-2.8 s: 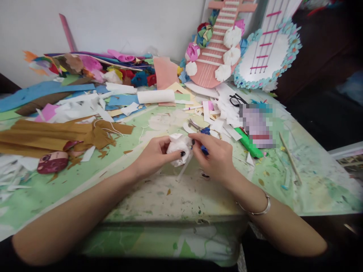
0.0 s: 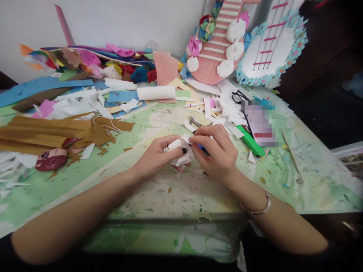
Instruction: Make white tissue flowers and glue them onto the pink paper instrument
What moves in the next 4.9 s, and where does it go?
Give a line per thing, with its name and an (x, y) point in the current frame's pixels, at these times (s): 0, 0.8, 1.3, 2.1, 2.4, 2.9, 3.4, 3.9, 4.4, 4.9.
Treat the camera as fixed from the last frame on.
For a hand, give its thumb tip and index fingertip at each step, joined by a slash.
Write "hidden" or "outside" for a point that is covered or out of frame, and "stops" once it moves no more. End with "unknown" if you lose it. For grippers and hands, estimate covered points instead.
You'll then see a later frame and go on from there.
white tissue flower: (180, 150) (173, 143) (163, 136) (158, 136) (157, 135) (158, 133) (160, 134) (161, 136) stops
blue hot glue gun: (204, 148) (204, 148) (203, 140) (201, 141) (202, 136) (218, 120) (197, 143) (199, 142) (197, 142) (200, 142)
left hand: (189, 150)/(191, 146) (174, 134)/(181, 133) (157, 127)/(172, 122) (154, 129)/(164, 123) (153, 123)/(164, 122) (156, 122)/(166, 120) (157, 122)/(168, 119) (160, 124)/(169, 121) stops
right hand: (196, 143)/(190, 144) (202, 137)/(204, 137) (208, 150)/(213, 147) (208, 151)/(211, 146) (208, 147)/(212, 144) (209, 139)/(213, 129) (191, 156)/(195, 157) (191, 154)/(201, 161) (191, 154)/(202, 161) (192, 153)/(201, 158)

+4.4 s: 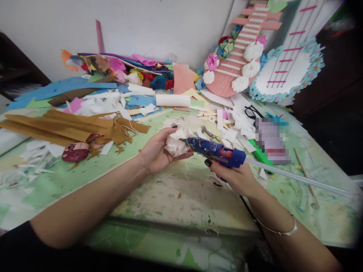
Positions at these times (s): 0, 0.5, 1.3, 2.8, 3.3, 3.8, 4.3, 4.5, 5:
white tissue flower: (178, 142) (177, 143) (178, 143) (177, 141) (180, 142) (194, 154) (195, 157) stops
blue hot glue gun: (216, 153) (220, 153) (216, 154) (225, 152) (238, 143) (224, 143) (216, 144) (215, 149) (216, 151)
left hand: (178, 131)/(187, 128) (177, 132)/(186, 129) (179, 129)/(187, 129) (171, 121)/(189, 129) (187, 142)/(191, 136) (203, 162)/(205, 152) (205, 168)/(210, 147) (206, 163)/(209, 153) (202, 161)/(207, 151)
right hand: (208, 163)/(216, 171) (209, 162)/(216, 168) (207, 164)/(215, 170) (213, 162)/(222, 170) (215, 150)/(222, 151) (204, 152)/(212, 146) (206, 155)/(214, 151) (207, 156)/(215, 153) (210, 155)/(214, 153)

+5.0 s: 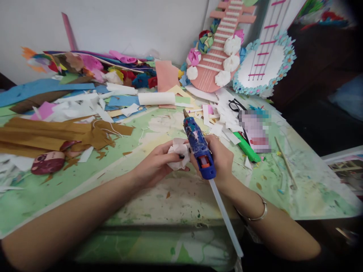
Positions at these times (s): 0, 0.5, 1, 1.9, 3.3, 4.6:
white tissue flower: (179, 155) (174, 149) (156, 138) (157, 141) stops
blue hot glue gun: (199, 147) (213, 148) (204, 153) (196, 157) (197, 158) (192, 163)
left hand: (185, 158)/(190, 147) (168, 144)/(182, 137) (148, 122)/(164, 121) (154, 124)/(168, 127) (154, 124)/(165, 129) (154, 127)/(165, 131)
right hand: (193, 152)/(196, 149) (197, 152)/(201, 148) (192, 160)/(202, 163) (188, 164)/(198, 167) (188, 166)/(196, 167) (187, 169)/(194, 169)

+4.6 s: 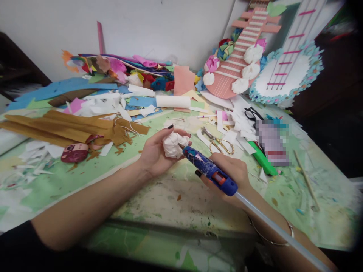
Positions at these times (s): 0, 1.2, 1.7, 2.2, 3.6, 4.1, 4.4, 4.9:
blue hot glue gun: (209, 169) (209, 168) (207, 169) (210, 168) (209, 163) (209, 163) (213, 164) (218, 164)
left hand: (173, 129)/(184, 134) (168, 127)/(182, 128) stops
right hand: (203, 174)/(210, 176) (203, 173)/(210, 175) (203, 172)/(207, 173) (205, 169)/(210, 171) (206, 167)/(215, 171) (205, 167)/(212, 171) (207, 167)/(213, 170) (208, 167)/(217, 170)

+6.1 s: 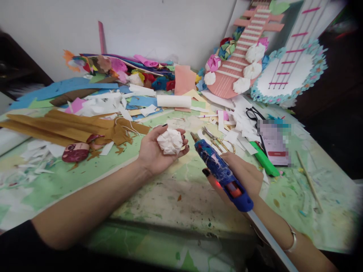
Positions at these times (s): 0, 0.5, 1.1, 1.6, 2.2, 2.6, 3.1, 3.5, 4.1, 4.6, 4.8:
white tissue flower: (170, 141) (171, 141) (173, 142) (173, 143) (173, 144) (173, 145) (176, 148) stops
blue hot glue gun: (222, 173) (224, 174) (222, 173) (221, 173) (219, 174) (210, 178) (208, 177) stops
left hand: (167, 127)/(181, 129) (168, 127)/(182, 129) (160, 124)/(188, 133) (169, 127)/(189, 134) (171, 127)/(188, 135) (174, 127)/(191, 137) (179, 129)/(193, 139) stops
right hand: (212, 173)/(216, 174) (211, 174)/(215, 173) (214, 171)/(214, 172) (212, 172)/(213, 172) (210, 173)/(212, 173) (204, 177)/(207, 179) stops

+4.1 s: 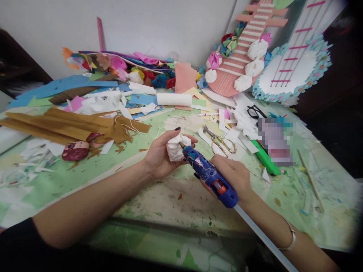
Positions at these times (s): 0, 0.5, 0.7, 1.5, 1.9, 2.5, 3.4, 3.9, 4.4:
white tissue flower: (178, 148) (178, 148) (178, 148) (178, 148) (178, 148) (178, 148) (176, 147) (184, 155) (184, 157)
blue hot glue gun: (209, 175) (208, 176) (208, 175) (209, 175) (209, 175) (232, 158) (220, 146) (221, 156) (221, 156)
left hand: (181, 129)/(194, 138) (181, 129)/(192, 138) (181, 129)/(193, 138) (180, 130)/(194, 139) (180, 132)/(194, 140) (181, 130)/(194, 140) (179, 132)/(193, 140) (188, 141)/(197, 145) (189, 141)/(198, 147)
right hand: (205, 174)/(210, 178) (204, 176)/(208, 178) (204, 176)/(208, 177) (204, 175)/(209, 177) (205, 174)/(209, 176) (218, 159)/(227, 162) (220, 153)/(228, 144) (195, 174)/(186, 151) (195, 174)/(188, 150)

